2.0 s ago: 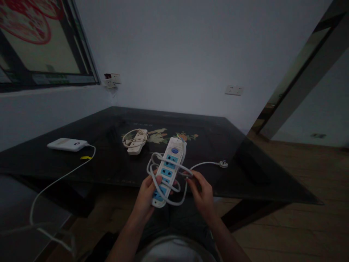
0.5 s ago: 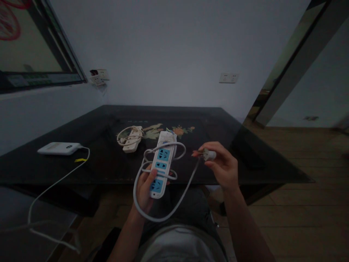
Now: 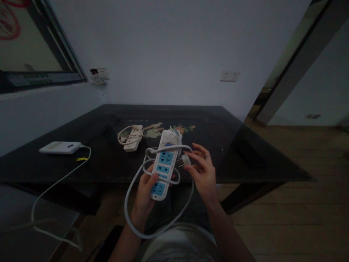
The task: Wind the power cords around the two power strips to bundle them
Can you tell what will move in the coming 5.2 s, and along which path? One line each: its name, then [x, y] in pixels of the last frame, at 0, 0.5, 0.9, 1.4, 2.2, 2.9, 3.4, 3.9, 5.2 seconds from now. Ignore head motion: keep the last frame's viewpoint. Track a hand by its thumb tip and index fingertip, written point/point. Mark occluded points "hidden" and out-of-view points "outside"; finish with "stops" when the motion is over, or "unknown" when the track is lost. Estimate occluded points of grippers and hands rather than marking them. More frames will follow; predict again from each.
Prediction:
white power strip with blue sockets and cord: [165, 164] [169, 167] [169, 169] [175, 170] [174, 171] [146, 169] [135, 164] [155, 164] [176, 167]
left hand: [159, 172]/[164, 166] [163, 176]/[167, 170] [162, 184]/[164, 170] [166, 191]/[167, 175] [164, 186]/[164, 170] [140, 176]/[146, 172] [130, 168]/[136, 165] [153, 174]/[151, 170] [170, 181]/[171, 170]
right hand: [185, 164]/[186, 155] [187, 165]/[193, 152] [190, 163]/[191, 162] [193, 159]/[200, 152] [207, 173]/[199, 167] [288, 152]/[284, 148] unknown

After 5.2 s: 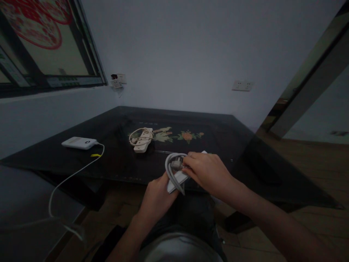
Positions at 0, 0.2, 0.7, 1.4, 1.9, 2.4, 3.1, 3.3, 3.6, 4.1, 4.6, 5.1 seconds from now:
white power strip with blue sockets and cord: [184, 174] [184, 175] [186, 177] [200, 190] [212, 203] [198, 191] [149, 160] [149, 161] [155, 163] [164, 165] [172, 167] [173, 168]
left hand: [177, 187]/[178, 175] [178, 188]/[179, 174] [178, 190]/[181, 175] [185, 212]/[184, 193] [192, 229]/[190, 199] [187, 217]/[185, 194] [150, 172]/[150, 168] [150, 171]/[150, 168] [157, 171]/[155, 170] [165, 177]/[161, 172] [169, 179]/[168, 175] [170, 178]/[170, 175]
right hand: [184, 167]/[185, 168] [184, 160]/[181, 156] [180, 160]/[171, 156] [191, 125]/[199, 118] [187, 134]/[188, 132] [198, 135]/[203, 132] [231, 136]/[234, 137] [256, 146]/[267, 139] [263, 150]/[287, 139] [244, 149]/[273, 131] [208, 159]/[209, 145] [209, 152]/[216, 135]

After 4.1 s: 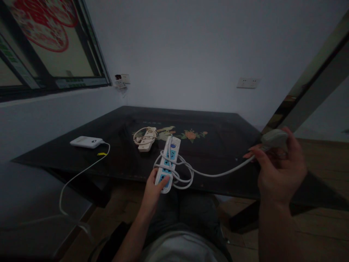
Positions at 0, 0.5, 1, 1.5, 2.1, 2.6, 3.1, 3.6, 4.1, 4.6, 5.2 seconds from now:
white power strip with blue sockets and cord: [168, 164] [177, 166] [178, 167] [179, 167] [178, 168] [174, 167] [171, 169] [175, 171] [170, 165] [171, 166] [183, 172]
left hand: [170, 175]/[165, 171] [174, 178]/[172, 174] [175, 177]/[174, 174] [176, 177]/[175, 174] [175, 179]/[174, 175] [168, 175]/[170, 173] [164, 174]/[166, 170] [166, 181]/[168, 170] [167, 172]/[165, 166] [169, 173]/[167, 168] [179, 183]/[174, 182]
right hand: [251, 148]/[282, 130] [214, 158]/[215, 144] [215, 151]/[223, 134] [224, 152]/[221, 152] [224, 153]/[221, 153] [244, 163]/[250, 156] [287, 161]/[322, 158] [198, 157]/[198, 163] [193, 181]/[182, 151] [188, 172]/[184, 163] [200, 147]/[207, 136]

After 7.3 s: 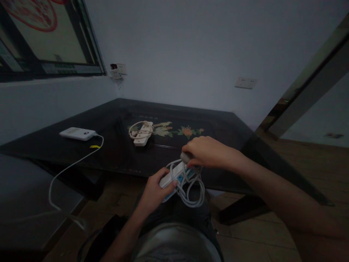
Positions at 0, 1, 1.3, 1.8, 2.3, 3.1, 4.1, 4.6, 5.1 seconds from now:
white power strip with blue sockets and cord: [179, 178] [183, 179] [182, 185] [184, 181] [182, 181] [181, 172] [164, 135] stops
left hand: [177, 181]/[174, 180] [176, 181]/[174, 180] [175, 187]/[173, 186] [177, 183]/[175, 182] [176, 184]/[175, 181] [173, 174]/[172, 172] [165, 138]/[167, 139] unknown
right hand: [189, 167]/[187, 159] [189, 168]/[184, 158] [189, 159]/[185, 152] [194, 167]/[185, 163] [192, 173]/[188, 166] [186, 156]/[191, 151] [182, 137]/[184, 132] [175, 137]/[179, 132] [169, 144]/[175, 136]

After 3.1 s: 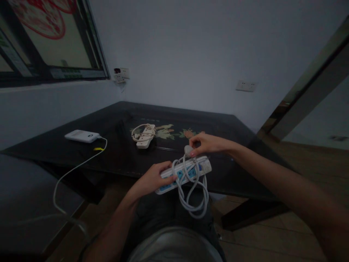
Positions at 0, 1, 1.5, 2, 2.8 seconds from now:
white power strip with blue sockets and cord: [184, 174] [167, 138] stops
left hand: [177, 177]/[175, 175] [167, 140]/[169, 141] unknown
right hand: [189, 158]/[194, 153] [184, 139]/[186, 134] [177, 139]/[181, 134] [171, 146]/[177, 138] [167, 149]/[175, 139]

